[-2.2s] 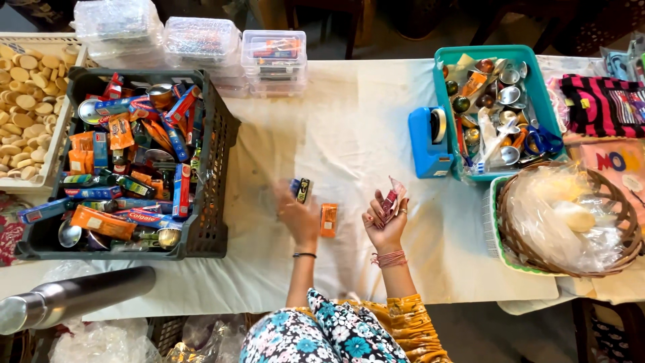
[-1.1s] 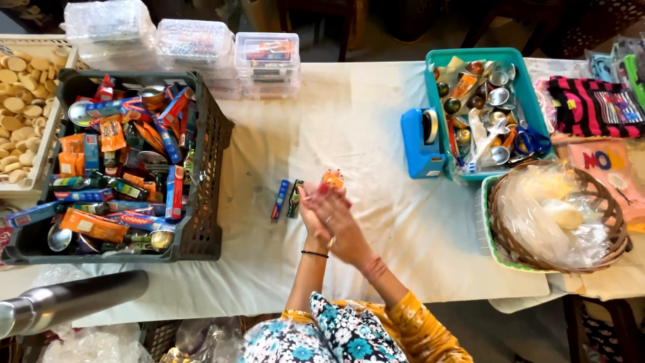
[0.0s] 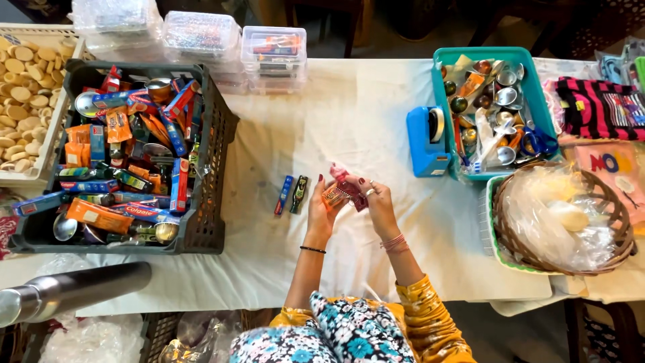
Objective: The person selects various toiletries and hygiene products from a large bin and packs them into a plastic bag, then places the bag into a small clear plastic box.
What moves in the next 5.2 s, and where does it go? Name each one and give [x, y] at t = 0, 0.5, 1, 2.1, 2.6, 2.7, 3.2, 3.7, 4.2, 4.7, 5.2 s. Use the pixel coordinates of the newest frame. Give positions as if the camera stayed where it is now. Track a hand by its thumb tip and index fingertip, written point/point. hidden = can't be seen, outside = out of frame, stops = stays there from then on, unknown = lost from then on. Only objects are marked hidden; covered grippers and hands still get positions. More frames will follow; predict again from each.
orange sachet: [335, 196] [340, 191] [351, 198] [341, 193] [329, 189] [323, 209] [328, 211] [340, 185] [333, 182] [339, 181] [347, 200]
red patterned cloth: [350, 188] [356, 188] [369, 180] [353, 197] [304, 205] [326, 185] [329, 194] [358, 190] [329, 199] [327, 195] [350, 177]
left hand: [321, 180]/[336, 180] [338, 188]/[339, 183] [349, 201]/[344, 181] [329, 187]/[334, 169] [298, 182]/[334, 167] [305, 180]/[339, 168] [308, 183]/[339, 172] [324, 183]/[335, 186] [321, 185]/[333, 168] [306, 187]/[334, 171] [315, 186]/[347, 177]
right hand: [359, 181]/[348, 177] [360, 186]/[362, 175] [384, 176]/[381, 174] [360, 198]/[352, 182] [315, 226]/[308, 201] [320, 214]/[316, 188] [326, 217]/[328, 190] [360, 193]/[357, 179] [338, 213]/[337, 185] [329, 216]/[327, 186] [346, 195]/[346, 172]

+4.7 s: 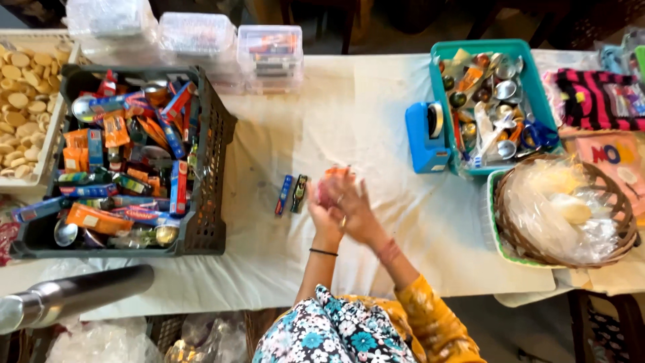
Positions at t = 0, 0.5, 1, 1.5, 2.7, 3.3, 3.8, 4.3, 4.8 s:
orange sachet: [338, 178] [347, 197] [304, 186] [322, 190] [333, 189] stops
red patterned cloth: [326, 193] [349, 174] [353, 220] [364, 223] [373, 234] stops
blue Colgate toothpaste box: [283, 196] [283, 196] [283, 196] [295, 191] [309, 190] [300, 202] stops
small clear plastic bag: hidden hidden hidden hidden hidden hidden [508, 178] [359, 215] [348, 214]
left hand: [304, 185]/[333, 168] [314, 184]/[346, 174] [316, 192]/[301, 171] [320, 210]/[299, 187] [321, 228]/[300, 208] [317, 226]/[297, 207] [319, 225]/[286, 209] [354, 207]/[355, 204] [324, 193]/[332, 195]
right hand: [328, 213]/[325, 184] [345, 193]/[345, 169] [355, 228]/[352, 213] [362, 237]/[366, 215] [548, 176]/[562, 166] [582, 168]/[603, 160] [611, 146]/[570, 140] [369, 205]/[380, 207] [367, 204]/[368, 196]

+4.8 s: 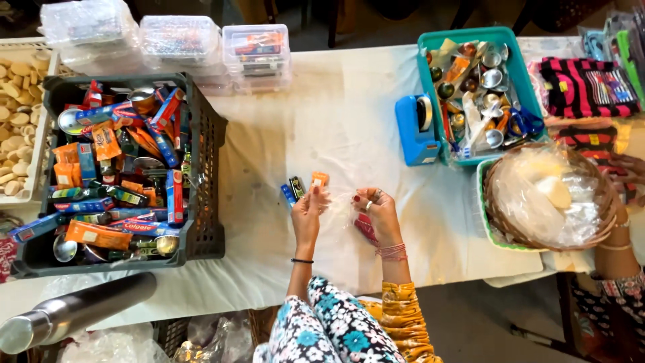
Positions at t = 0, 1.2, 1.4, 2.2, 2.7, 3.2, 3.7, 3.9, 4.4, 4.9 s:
small dark green bottle: [297, 189] [297, 189] [297, 189] [307, 193] [365, 166] [366, 177] [339, 195] [338, 200] [332, 202] [295, 213]
small clear plastic bag: [341, 209] [345, 216] [334, 210] [267, 186] [298, 208] [312, 210] [328, 209] [330, 209] [328, 209] [304, 213]
left hand: [316, 189]/[325, 191] [326, 201]/[303, 181] [320, 207]/[318, 203] [268, 190]/[269, 184] [301, 191]/[304, 189] [319, 201]/[321, 199] [339, 217]/[338, 202] [337, 219]/[339, 208] [334, 215]/[335, 203] [306, 205]/[305, 194]
right hand: [359, 198]/[360, 191] [351, 202]/[342, 197] [342, 197]/[337, 190] [313, 215]/[305, 200] [365, 171]/[369, 161] [379, 179]/[385, 161] [350, 193]/[348, 172] [348, 190]/[351, 175] [347, 188]/[352, 181] [331, 183]/[321, 182]

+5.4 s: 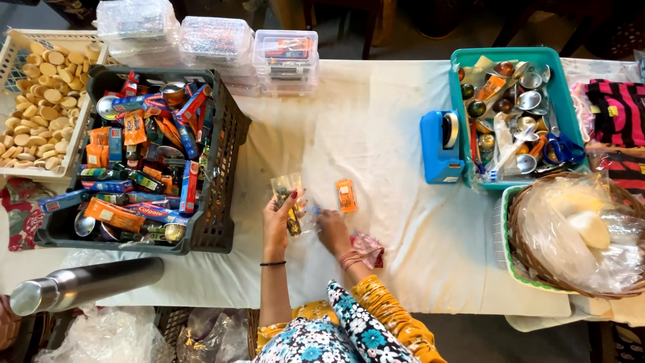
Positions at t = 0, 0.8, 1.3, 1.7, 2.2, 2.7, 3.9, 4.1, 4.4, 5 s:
blue Colgate toothpaste box: [317, 213] [401, 175] [391, 184] [377, 184] [375, 188] [363, 199] [360, 190] [362, 187] [385, 175] [371, 192]
small dark green bottle: [288, 211] [329, 214] [332, 211] [335, 214] [333, 221] [334, 228] [344, 226] [339, 222] [338, 213] [336, 213]
small clear plastic bag: [290, 203] [337, 217] [340, 216] [341, 218] [339, 225] [342, 230] [349, 229] [345, 224] [344, 212] [341, 213]
left hand: [293, 195]/[293, 190] [344, 208]/[343, 207] [349, 216]/[344, 212] [351, 220]/[348, 215] [349, 215]/[352, 210] [349, 216]/[354, 212] [328, 219]/[315, 206] [350, 225]/[343, 216] [350, 215]/[347, 206] [347, 217]/[349, 208]
right hand: [318, 226]/[317, 218] [403, 175]/[402, 164] [395, 181]/[413, 151] [382, 177]/[397, 156] [377, 184]/[393, 157] [365, 198]/[372, 172] [367, 185]/[377, 168] [368, 184]/[379, 167] [395, 174]/[414, 158] [380, 185]/[390, 164]

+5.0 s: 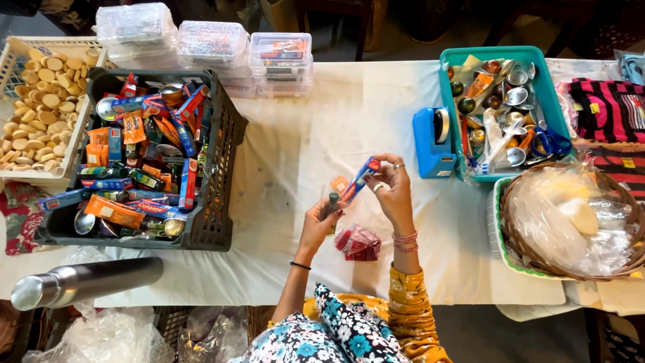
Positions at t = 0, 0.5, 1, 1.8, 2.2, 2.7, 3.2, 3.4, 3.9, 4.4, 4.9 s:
orange sachet: [341, 188] [341, 188] [345, 189] [355, 183] [355, 207] [348, 214] [347, 200] [342, 201] [341, 193] [344, 194] [346, 206]
blue Colgate toothpaste box: [359, 182] [351, 199] [320, 211] [329, 215] [335, 221] [331, 212] [329, 197] [325, 198] [327, 190] [330, 188] [337, 194]
small dark green bottle: [329, 208] [337, 222] [309, 215] [318, 211] [324, 218] [318, 216] [318, 201] [314, 202] [317, 192] [318, 184] [327, 194]
small clear plastic bag: [334, 209] [346, 224] [316, 206] [328, 217] [338, 218] [336, 212] [336, 190] [330, 192] [332, 189] [333, 185] [342, 192]
left hand: [339, 212]/[341, 203] [345, 218]/[351, 209] [316, 205]/[317, 195] [330, 214]/[331, 210] [335, 220]/[338, 210] [323, 206]/[333, 191] [325, 204]/[323, 194] [322, 204]/[319, 193] [323, 196]/[320, 187] [336, 214]/[322, 191] [285, 289]/[268, 275]
right hand: [370, 178]/[379, 158] [356, 185]/[358, 174] [349, 195]/[355, 179] [376, 178]/[369, 173] [353, 206]/[354, 194] [358, 202]/[353, 183] [359, 187]/[357, 184] [359, 203]/[353, 190] [352, 205]/[353, 203] [352, 204]/[355, 204] [356, 207]/[359, 205]

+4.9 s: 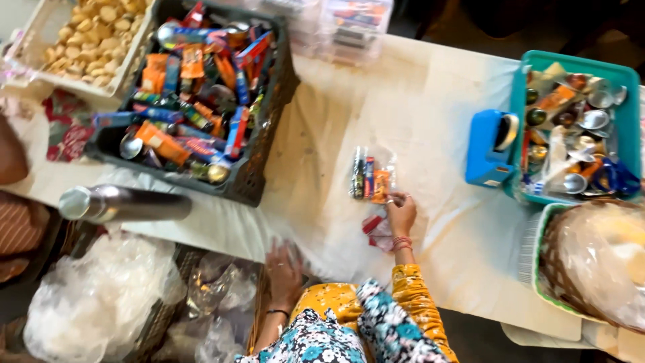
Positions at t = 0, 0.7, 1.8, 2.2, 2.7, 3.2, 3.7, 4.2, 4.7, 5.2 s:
orange sachet: [381, 186] [381, 186] [381, 186] [381, 186] [381, 186] [381, 186] [381, 186] [381, 186] [377, 192] [429, 183]
blue Colgate toothpaste box: [369, 177] [369, 177] [369, 177] [369, 177] [369, 177] [369, 177] [369, 177] [369, 177] [370, 181] [425, 165]
small dark green bottle: [358, 174] [358, 174] [358, 174] [358, 174] [358, 174] [358, 174] [358, 174] [358, 174] [362, 176] [415, 165]
small clear plastic bag: [373, 174] [373, 174] [373, 174] [373, 174] [373, 174] [373, 174] [373, 174] [373, 174] [372, 179] [426, 170]
small clear plastic box with hinged lid: hidden hidden [222, 274] [222, 287] [361, 190] [382, 197] [364, 208] [341, 203] [326, 200] [344, 174]
left hand: [299, 260]/[284, 243] [265, 277]/[266, 266] [230, 280]/[210, 277] [210, 295]/[198, 288] [335, 185]/[322, 173] [362, 203]/[349, 181] [334, 190]/[334, 179] [324, 199]/[330, 199] [306, 196]/[315, 201] [321, 183]/[329, 182]
right hand: [386, 196]/[389, 195] [393, 210]/[397, 203] [389, 221]/[392, 212] [387, 221]/[391, 213] [376, 220]/[404, 188] [405, 211]/[408, 196] [412, 178]/[409, 185] [408, 177]/[406, 175] [386, 186]/[390, 181] [440, 177]/[444, 175]

